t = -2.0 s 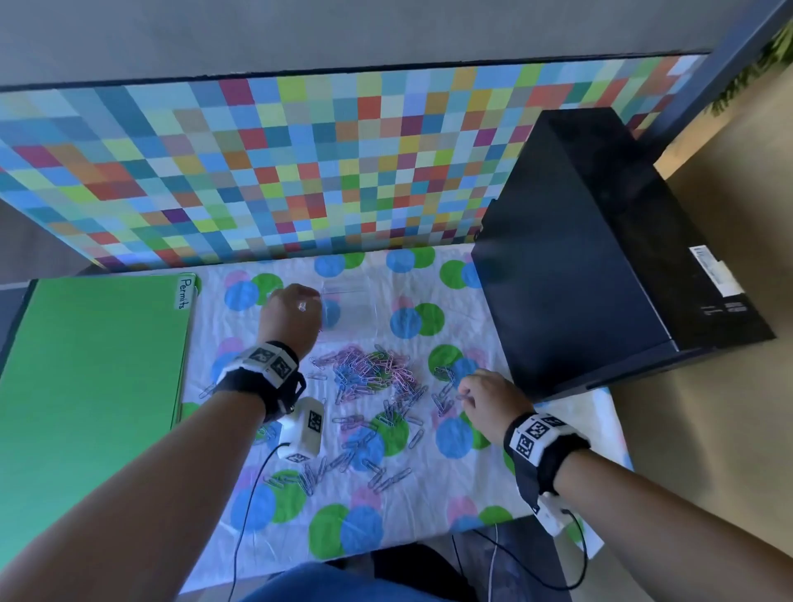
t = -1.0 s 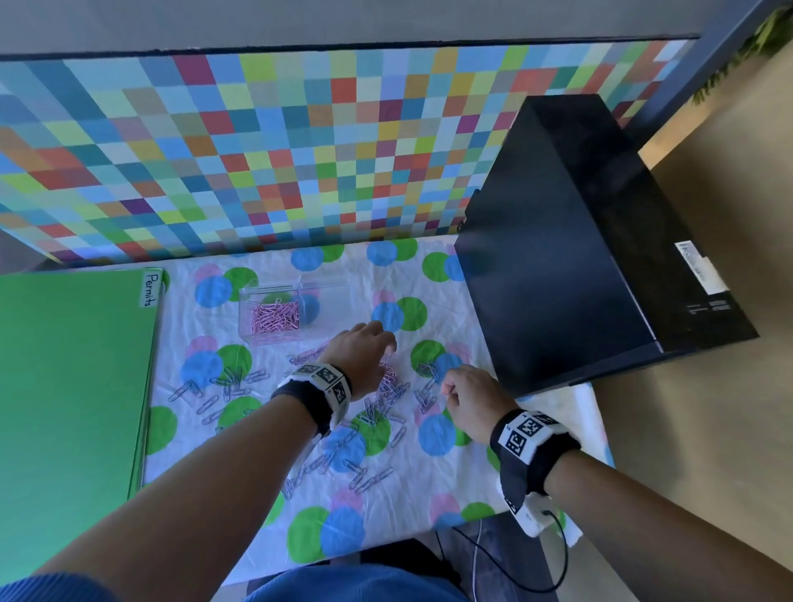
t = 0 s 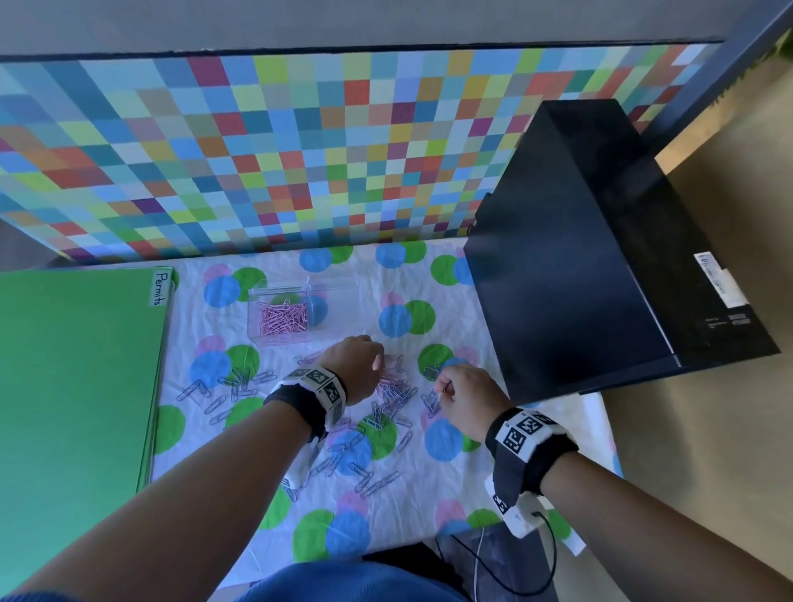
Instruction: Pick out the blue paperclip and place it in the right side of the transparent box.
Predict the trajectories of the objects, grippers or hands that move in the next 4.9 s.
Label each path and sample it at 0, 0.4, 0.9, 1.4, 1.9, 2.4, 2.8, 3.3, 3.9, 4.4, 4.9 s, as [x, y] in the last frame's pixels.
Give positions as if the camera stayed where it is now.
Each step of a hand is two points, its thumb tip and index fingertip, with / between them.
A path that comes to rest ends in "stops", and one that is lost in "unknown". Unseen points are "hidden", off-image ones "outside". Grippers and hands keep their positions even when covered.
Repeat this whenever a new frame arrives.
left hand: [378, 364]/[380, 369] [371, 375]/[372, 366] [346, 380]/[359, 381] [264, 391]/[267, 392] [290, 385]/[303, 383] [339, 367]/[351, 375] [326, 395]/[322, 398] [317, 394]/[318, 408] [399, 403]/[406, 409] [331, 366]/[334, 383] [276, 297]/[281, 306]
right hand: [444, 391]/[440, 394] [424, 383]/[419, 383] [356, 375]/[353, 371] [384, 366]/[388, 358] [397, 362]/[405, 374] [362, 380]/[359, 378] [445, 385]/[449, 373] [454, 401]/[459, 412] [408, 419]/[408, 430] [423, 398]/[423, 411] [447, 412]/[444, 409]

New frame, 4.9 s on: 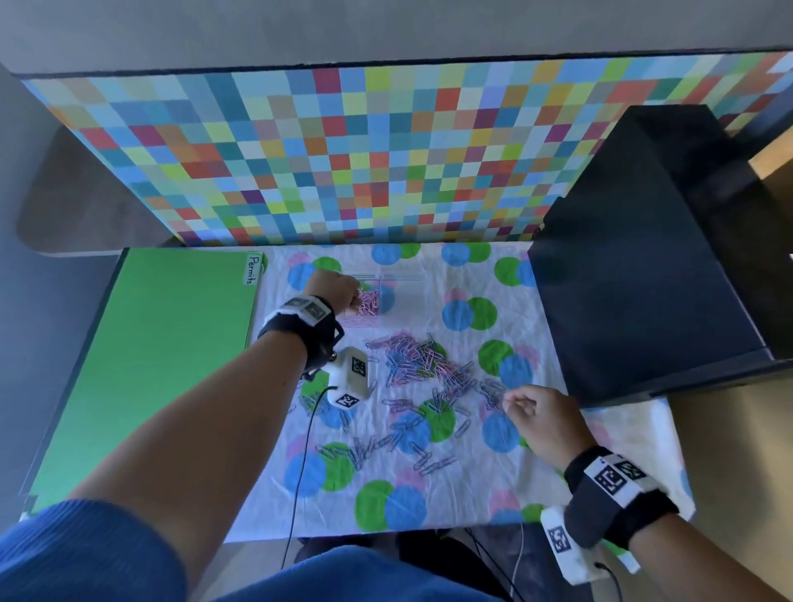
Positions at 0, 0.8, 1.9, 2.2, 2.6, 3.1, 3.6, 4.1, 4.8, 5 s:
pile of mixed paperclips: [418, 362] [410, 361] [404, 351] stops
left hand: [353, 283]/[358, 291] [407, 405]/[418, 362] [379, 385]/[377, 387] [354, 381]/[363, 378] [353, 378]/[362, 384] [386, 397]/[378, 402] [382, 413]/[386, 400] [378, 400]/[378, 401] [346, 395]/[365, 392] [350, 388]/[364, 391]
right hand: [508, 403]/[505, 402] [420, 396]/[423, 348] [402, 386]/[408, 391] [415, 385]/[411, 389] [414, 367]/[412, 377] [403, 370]/[402, 382] [403, 390]/[408, 392] [402, 403]/[401, 396] [392, 393]/[397, 401] [387, 394]/[398, 406]

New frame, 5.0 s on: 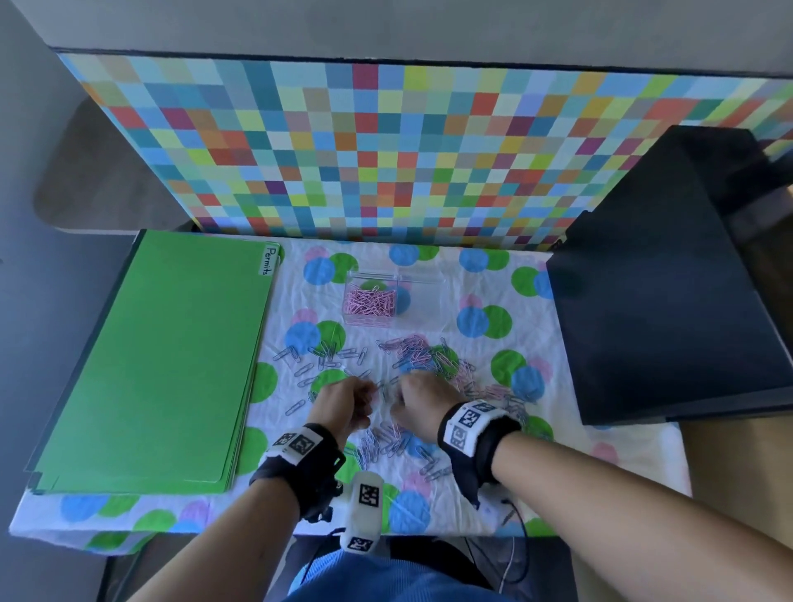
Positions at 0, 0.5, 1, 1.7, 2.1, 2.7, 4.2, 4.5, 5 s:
left hand: [362, 388]/[376, 392] [367, 326]/[378, 334] [376, 269]/[380, 276] [389, 346]/[398, 345] [370, 343]/[368, 347] [353, 350]/[357, 337] [388, 355]/[396, 343] [396, 344]/[405, 344] [367, 262]/[369, 266]
right hand: [399, 397]/[410, 410] [414, 339]/[410, 326] [443, 405]/[450, 423] [409, 412]/[413, 418] [445, 404]/[448, 410] [459, 392]/[448, 387] [428, 351]/[423, 348] [412, 335]/[406, 331] [483, 364]/[474, 367]

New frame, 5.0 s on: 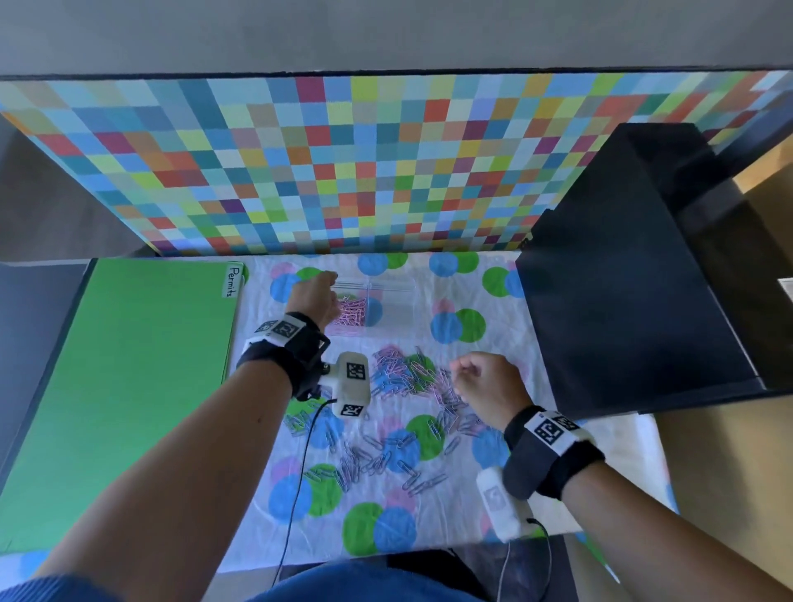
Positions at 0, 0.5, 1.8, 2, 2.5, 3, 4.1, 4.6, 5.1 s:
left hand: [333, 277]/[335, 281] [392, 386]/[393, 383] [404, 386]/[404, 384] [399, 389]/[398, 393] [385, 384]/[400, 383] [432, 360]/[424, 367] [382, 364]/[379, 367] [374, 364]/[373, 370] [388, 368]/[395, 376]
right hand: [458, 372]/[449, 376] [423, 394]/[427, 401] [448, 395]/[449, 396] [437, 390]/[440, 394] [452, 389]/[454, 388] [479, 378]/[487, 382] [438, 388]/[450, 386] [434, 377]/[440, 383] [443, 383]/[450, 391]

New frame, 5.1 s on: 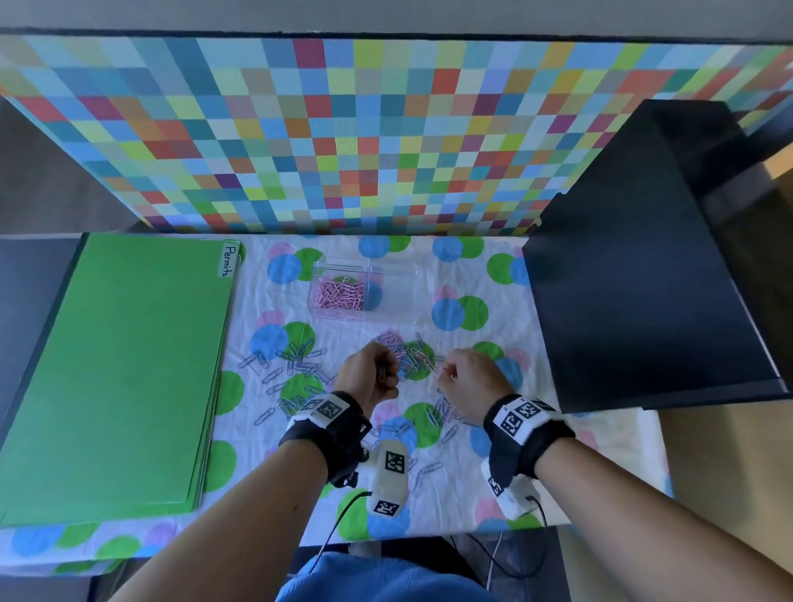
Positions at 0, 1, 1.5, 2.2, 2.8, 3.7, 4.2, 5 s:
left hand: [386, 354]/[393, 362] [367, 359]/[367, 370] [369, 356]/[367, 368] [364, 349]/[363, 361] [375, 361]/[386, 363] [460, 408]/[449, 397] [445, 401]/[444, 403] [401, 334]/[427, 344]
right hand: [442, 371]/[449, 379] [430, 358]/[432, 357] [431, 349]/[429, 358] [424, 353]/[421, 353] [431, 357]/[435, 363] [478, 384]/[477, 374] [478, 374]/[481, 382] [435, 343]/[432, 336]

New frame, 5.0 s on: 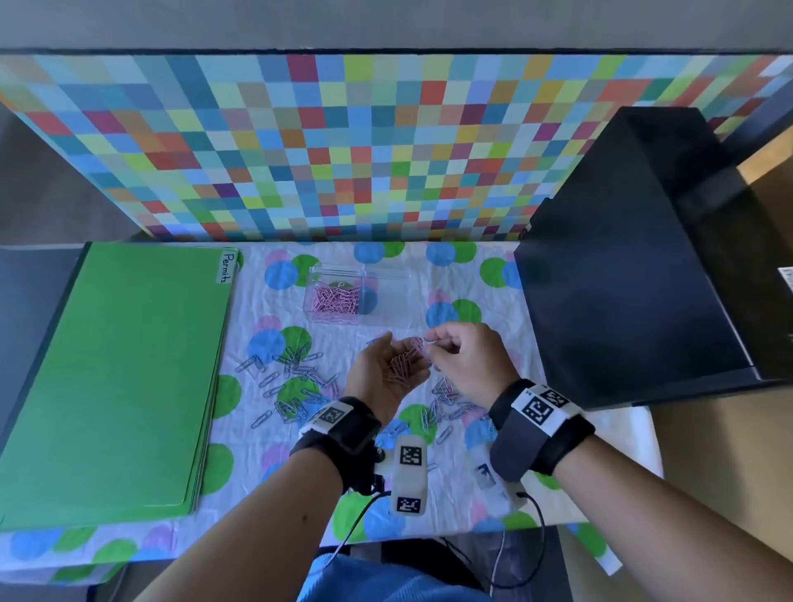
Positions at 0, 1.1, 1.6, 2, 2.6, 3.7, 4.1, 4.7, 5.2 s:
left hand: [394, 336]/[419, 344] [338, 286]/[337, 280] [433, 358]/[448, 359] [448, 366]/[452, 368] [415, 360]/[433, 361] [362, 355]/[356, 357] [354, 372]/[345, 377] [351, 380]/[343, 385] [329, 345]/[337, 352]
right hand: [427, 344]/[424, 337] [479, 391]/[467, 388] [470, 392]/[472, 401] [490, 403]/[488, 406] [416, 365]/[415, 357] [399, 358]/[401, 362] [419, 360]/[419, 366] [406, 350]/[414, 349] [368, 343]/[362, 335]

